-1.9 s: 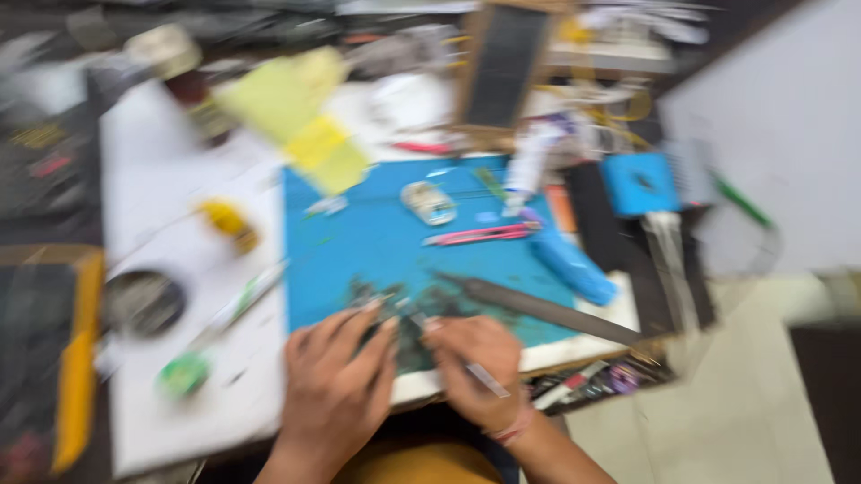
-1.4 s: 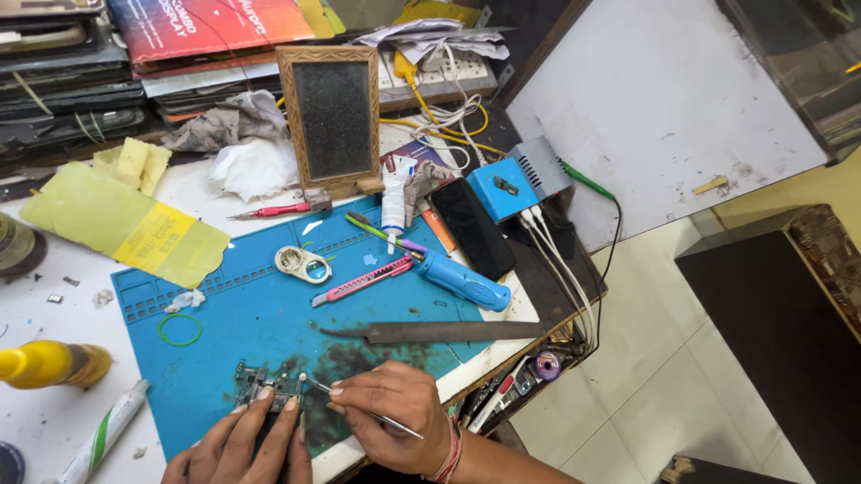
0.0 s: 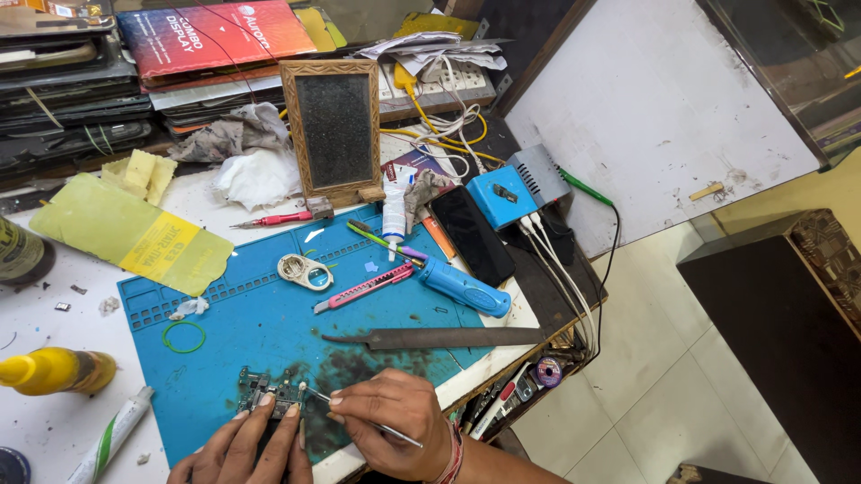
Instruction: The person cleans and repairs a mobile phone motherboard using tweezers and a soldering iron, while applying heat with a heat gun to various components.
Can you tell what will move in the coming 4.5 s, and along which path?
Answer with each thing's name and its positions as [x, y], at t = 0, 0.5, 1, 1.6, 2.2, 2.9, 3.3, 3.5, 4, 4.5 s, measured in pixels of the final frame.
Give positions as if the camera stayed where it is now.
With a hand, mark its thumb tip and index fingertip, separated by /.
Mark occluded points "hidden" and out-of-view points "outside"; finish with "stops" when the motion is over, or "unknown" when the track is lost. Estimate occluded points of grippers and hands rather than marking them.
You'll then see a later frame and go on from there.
metal tweezers: [366, 418] [364, 419] [364, 427] [356, 432] [355, 428] [364, 437] [377, 399] [367, 411] stops
left hand: [293, 442]/[288, 412] [294, 446]/[288, 417] [296, 453]/[286, 421] [286, 465]/[277, 430] [283, 467]/[274, 432] [287, 473]/[273, 436] [261, 471]/[232, 446] [289, 474]/[248, 442] [277, 464]/[256, 438] [276, 464]/[256, 438]
right hand: [340, 416]/[335, 402] [340, 418]/[335, 405] [344, 424]/[336, 414] [328, 427]/[322, 415] [327, 430]/[321, 418] [337, 436]/[332, 424] [352, 409]/[348, 384] [340, 419]/[334, 395] [336, 424]/[327, 408] [338, 421]/[329, 406]

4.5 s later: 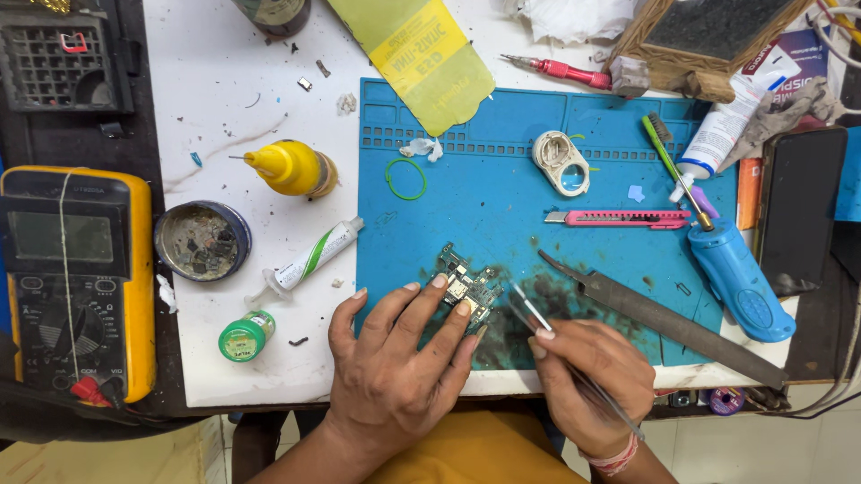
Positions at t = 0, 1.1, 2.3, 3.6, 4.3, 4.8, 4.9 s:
metal tweezers: [576, 363] [575, 364] [578, 365] [566, 384] [613, 198] stops
left hand: [468, 345]/[460, 309] [468, 346]/[458, 310] [467, 345]/[458, 309] [473, 366]/[477, 343] [474, 367]/[460, 338] [375, 431]/[364, 422] [211, 452]/[180, 458]
right hand: [537, 341]/[544, 328] [537, 342]/[545, 331] [538, 339]/[546, 330] [531, 371]/[553, 348] [519, 372]/[542, 356] [467, 433]/[473, 441] [484, 410]/[490, 412]

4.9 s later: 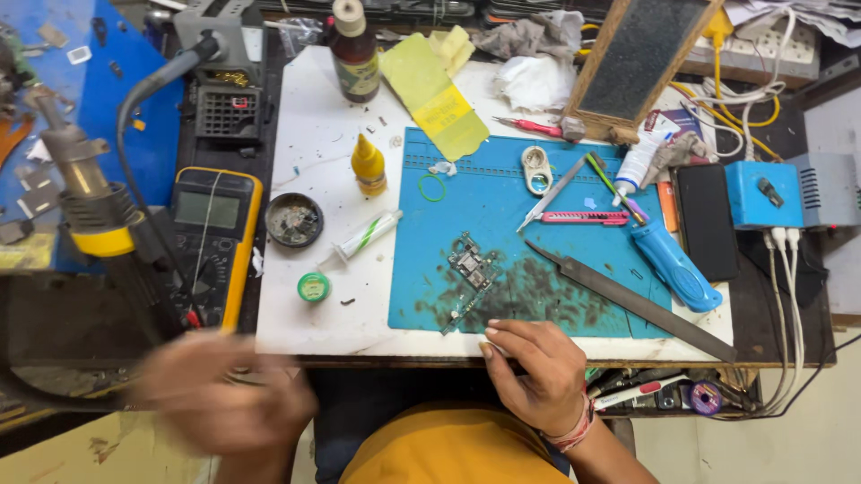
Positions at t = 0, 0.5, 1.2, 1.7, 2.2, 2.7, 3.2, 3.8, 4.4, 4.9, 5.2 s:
metal tweezers: [552, 194] [552, 194] [552, 194] [552, 194] [552, 194] [552, 194] [555, 209] [564, 187] [568, 309] [560, 308] [561, 308]
black heat gun with yellow collar: [105, 238] [101, 234] [419, 316] [463, 310] [121, 459] [238, 478] [445, 310] [490, 186] [468, 147] stops
small green-lidded jar: [313, 286] [313, 286] [313, 286] [313, 286] [313, 286] [469, 238] [481, 200] stops
left hand: [279, 356]/[262, 349] [160, 321]/[164, 340] [344, 401]/[331, 356] [434, 462]/[417, 432] [384, 400]/[362, 381] [362, 365]/[345, 358] [390, 263]/[372, 269] [483, 168]/[463, 195] [491, 174]/[472, 197] [496, 181]/[476, 195] [496, 180]/[475, 195]
right hand: [485, 346]/[489, 334] [470, 341]/[475, 315] [450, 405]/[434, 395] [420, 374]/[398, 356] [349, 346]/[342, 298] [465, 259]/[473, 227] [538, 216]/[566, 202] [562, 214]/[576, 184] [539, 306]/[549, 286] [531, 303]/[536, 286] [531, 303]/[537, 287]

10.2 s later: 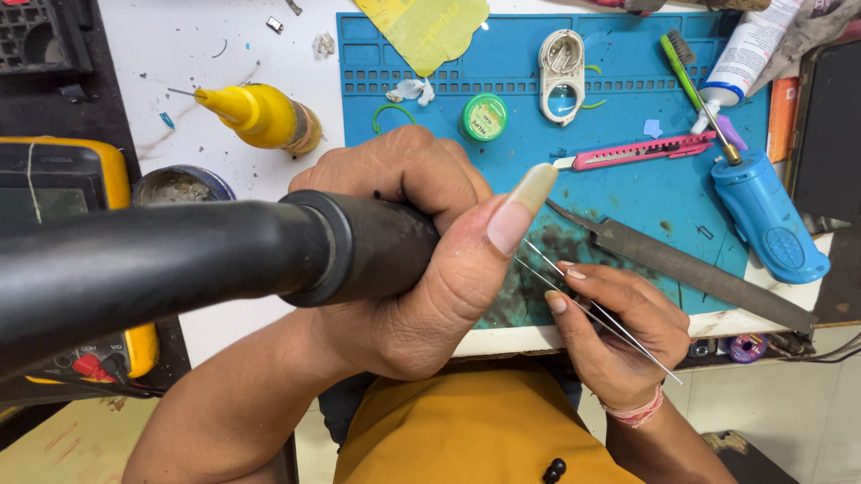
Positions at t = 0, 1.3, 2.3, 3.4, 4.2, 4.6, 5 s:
black heat gun with yellow collar: [393, 249] [391, 253] [394, 259] [391, 260] [390, 261] [387, 260] [366, 285]
left hand: [509, 210]/[457, 251] [507, 214]/[457, 257] [512, 221]/[459, 263] [511, 219]/[460, 263] [509, 221]/[458, 265] [504, 218]/[455, 262] [491, 235]/[436, 281]

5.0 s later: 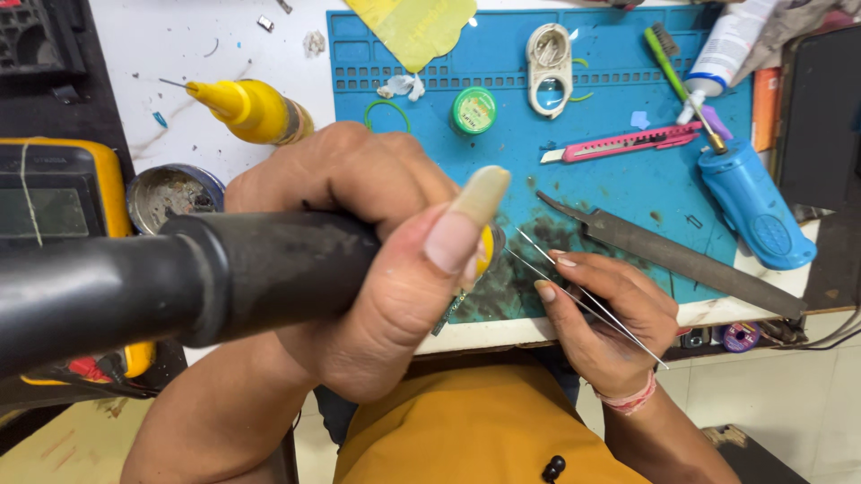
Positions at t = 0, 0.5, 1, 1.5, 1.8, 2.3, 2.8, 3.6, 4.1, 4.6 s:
metal tweezers: [589, 304] [613, 307] [610, 335] [583, 329] [595, 332] [605, 326] [610, 315] [493, 395] stops
black heat gun with yellow collar: [336, 263] hidden hidden outside outside stops
white and green flux syringe: hidden [300, 175] [300, 175] [300, 175] [300, 175] [300, 175] [293, 220] [381, 220] [383, 223] [382, 227]
left hand: [463, 215]/[411, 263] outside outside outside outside [243, 353]/[193, 337] [306, 326]/[273, 291] [375, 307]/[343, 285] [376, 305]/[344, 289] [375, 310]/[346, 292]
right hand: [546, 282]/[564, 261] [570, 292]/[592, 268] [566, 312]/[581, 296] [543, 310]/[563, 289] [556, 310]/[575, 290] [564, 308]/[587, 286] [571, 295]/[597, 275] [431, 368]/[449, 367] stops

